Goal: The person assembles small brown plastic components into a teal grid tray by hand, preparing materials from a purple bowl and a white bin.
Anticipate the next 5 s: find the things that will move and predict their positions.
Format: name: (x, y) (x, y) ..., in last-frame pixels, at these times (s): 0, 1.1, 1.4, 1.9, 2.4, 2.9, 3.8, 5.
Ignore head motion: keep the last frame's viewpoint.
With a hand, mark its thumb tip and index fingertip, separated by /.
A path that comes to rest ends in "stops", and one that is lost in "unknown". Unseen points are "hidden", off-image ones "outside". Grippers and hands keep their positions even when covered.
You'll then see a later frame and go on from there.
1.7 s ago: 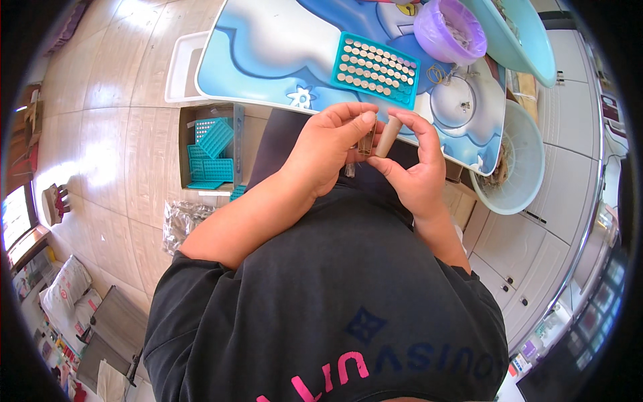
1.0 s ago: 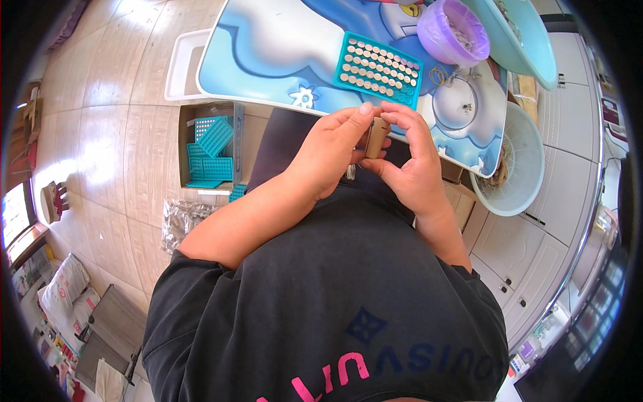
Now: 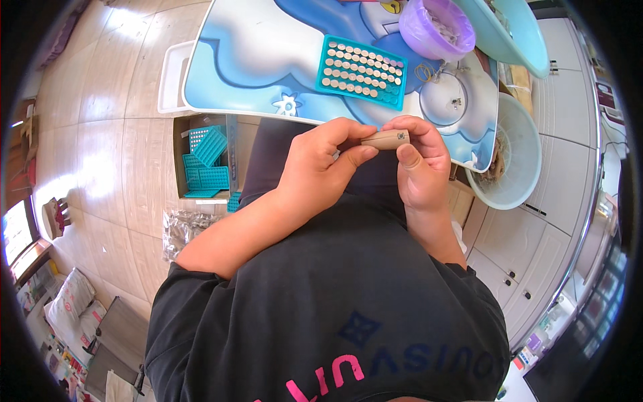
brown plastic casing with wire: (385, 140) (362, 139) (360, 135) (362, 139) (359, 137) (359, 138) (363, 140) (433, 151)
brown plastic cover: (386, 139) (363, 139) (361, 135) (363, 139) (360, 137) (359, 138) (363, 140) (433, 151)
small white plastic tab: hidden hidden hidden (452, 24) (410, 94) (374, 136) (381, 136) hidden
left hand: (371, 151)/(369, 136) (361, 122)/(373, 118) (361, 120)/(372, 119) (363, 122)/(373, 122) (356, 118)/(369, 114) (353, 119)/(371, 118) (359, 122)/(376, 121) (375, 129)/(376, 119)
right hand: (404, 147)/(400, 124) (464, 44)/(463, 38) (441, 37)/(443, 34) (460, 28)/(460, 27) (418, 99)/(417, 93) (384, 131)/(384, 126) (382, 138)/(393, 135) (459, 146)/(447, 136)

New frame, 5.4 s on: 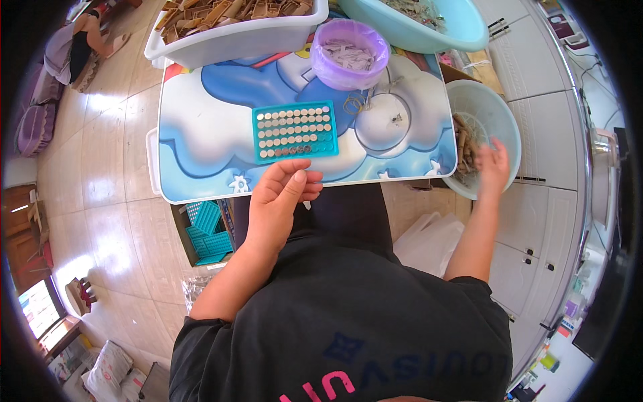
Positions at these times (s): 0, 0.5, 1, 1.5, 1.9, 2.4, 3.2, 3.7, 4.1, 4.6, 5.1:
small circuit board with bundled wire: (398, 120) (412, 119) (342, 167) (312, 153) (357, 131) (403, 130) (398, 127) stops
handful of brown plastic shells: hidden hidden hidden hidden hidden hidden hidden hidden outside outside (186, 55)
left hand: (298, 171)/(308, 162) (310, 172)/(314, 158) (334, 175)/(338, 160) (304, 155)/(311, 154) (309, 131)/(296, 101) (304, 17)/outside (283, 11)/outside (282, 19)/outside outside outside (213, 78)/(208, 68)
right hand: (483, 144)/(487, 138) (413, 122)/(407, 109) (348, 169)/(333, 141) (324, 158)/(320, 140) (349, 133)/(354, 132) (398, 129)/(397, 129) (396, 125)/(391, 125) (396, 125)/(392, 124) unknown

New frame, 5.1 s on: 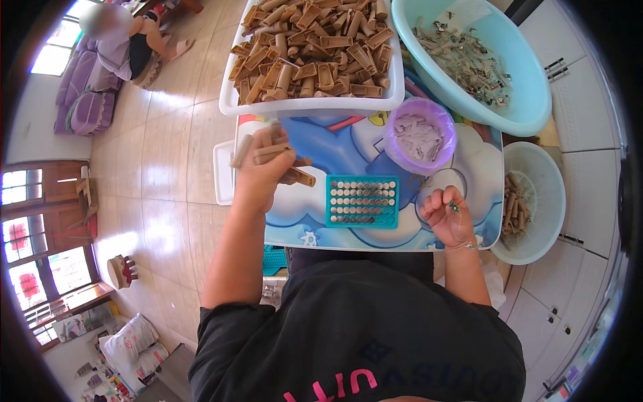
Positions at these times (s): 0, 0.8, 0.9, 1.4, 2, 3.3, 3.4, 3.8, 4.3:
handful of brown plastic shells: (273, 156) (298, 144) stops
handful of brown plastic shells: hidden hidden hidden hidden (328, 30) (268, 44) (244, 90) (270, 168) (294, 176)
left hand: (292, 148)/(285, 130) (262, 153)/(248, 138) (284, 159)/(259, 136) (331, 29)/outside (370, 93)/(358, 38) (266, 38)/(247, 13) (242, 87)/(214, 65) (271, 170)/(248, 153) (280, 125)/(240, 97)

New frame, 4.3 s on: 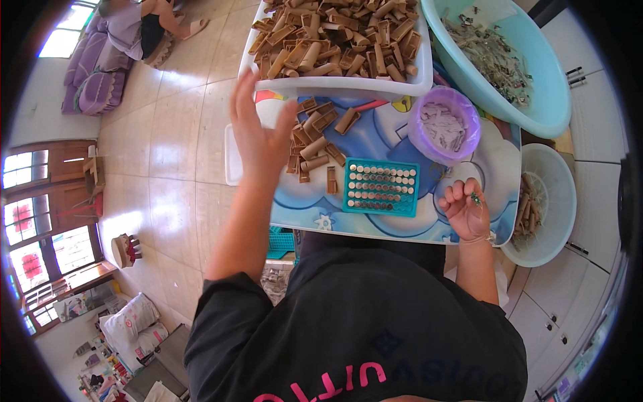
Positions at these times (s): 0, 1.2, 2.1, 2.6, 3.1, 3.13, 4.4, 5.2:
small circuit board with bundled wire: (475, 199) (473, 199) (470, 198) (471, 197) (473, 198) (472, 198) (469, 204) (380, 246)
handful of brown plastic shells: hidden hidden (305, 20) (307, 2) (273, 47) (273, 58) (295, 135) (295, 135)
brown plastic half shell: (332, 180) (332, 180) (332, 180) (332, 180) (332, 180) (332, 180) (321, 171) (363, 225)
left hand: (300, 103)/(259, 72) (357, 34)/(316, 2) (330, 25)/(312, 8) (332, 3)/outside (284, 34)/(279, 31) (285, 47)/(278, 43) (329, 192)/(323, 189) (359, 237)/(355, 229)
right hand: (472, 198)/(469, 194) (470, 198)/(467, 192) (470, 196)/(465, 193) (472, 196)/(466, 193) (472, 198)/(467, 193) (472, 197)/(467, 193) (469, 201)/(464, 196) (383, 240)/(382, 237)

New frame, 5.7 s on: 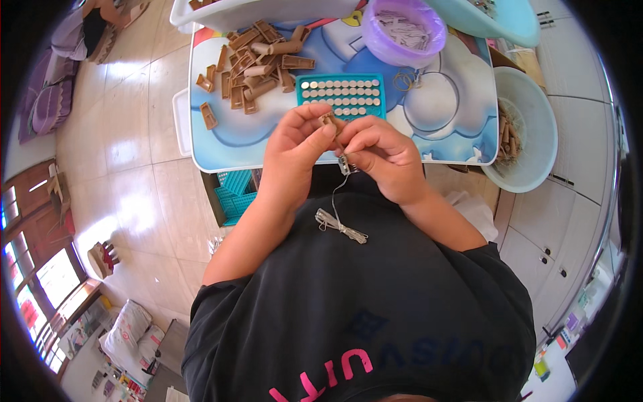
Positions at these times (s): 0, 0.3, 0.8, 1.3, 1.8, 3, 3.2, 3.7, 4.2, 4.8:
small circuit board with bundled wire: (344, 164) (350, 141) (348, 142) (322, 124) (306, 119) (308, 126) (316, 129) (320, 132) (325, 139) (329, 147)
brown plastic half shell: (334, 126) (353, 150) (351, 152) (326, 129) (312, 124) (312, 133) (319, 136) (321, 138) (327, 146) (328, 155)
left hand: (330, 127)/(328, 109) (342, 139)/(357, 120) (337, 138)/(354, 121) (314, 121)/(321, 110) (294, 119)/(301, 102) (303, 130)/(302, 108) (306, 129)/(310, 109) (312, 132)/(318, 114) (317, 137)/(325, 126) (319, 143)/(329, 128)
right hand: (350, 156)/(353, 152) (360, 136)/(361, 129) (360, 135)/(360, 129) (334, 171)/(354, 117) (346, 162)/(347, 155) (337, 164)/(350, 143) (345, 162)/(347, 145) (331, 175)/(328, 158) (338, 171)/(333, 161) (367, 124)/(365, 115)

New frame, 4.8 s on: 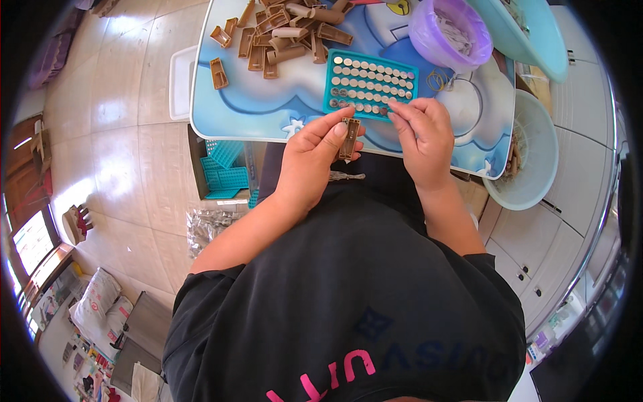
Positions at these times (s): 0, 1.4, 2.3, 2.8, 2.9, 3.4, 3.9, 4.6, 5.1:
small circuit board with bundled wire: (350, 132) (354, 127) (353, 127) (352, 127) (351, 127) (349, 125) (346, 124) (308, 124) (320, 127)
brown plastic half shell: (348, 140) (352, 134) (352, 135) (351, 135) (351, 135) (349, 136) (347, 137) (308, 133) (319, 135)
silver button battery: hidden hidden (369, 106) (367, 110) (357, 115) (353, 118) (346, 119) (307, 117) hidden
brown plastic cover: (335, 34) (335, 34) (335, 34) (335, 34) (335, 34) (335, 34) (335, 34) (335, 34) (355, 46)
left hand: (341, 125)/(352, 111) (345, 120)/(353, 112) (345, 120)/(354, 113) (343, 118)/(354, 112) (345, 120)/(355, 113) (349, 124)/(354, 113) (347, 123)/(353, 113) (300, 115)/(314, 109) (312, 115)/(324, 111)
right hand: (394, 116)/(395, 106) (385, 113)/(386, 103) (376, 113)/(377, 100) (371, 115)/(380, 109) (362, 120)/(372, 114) (360, 125)/(367, 116) (355, 123)/(359, 119) (324, 88)/(336, 70) (380, 54)/(381, 43)

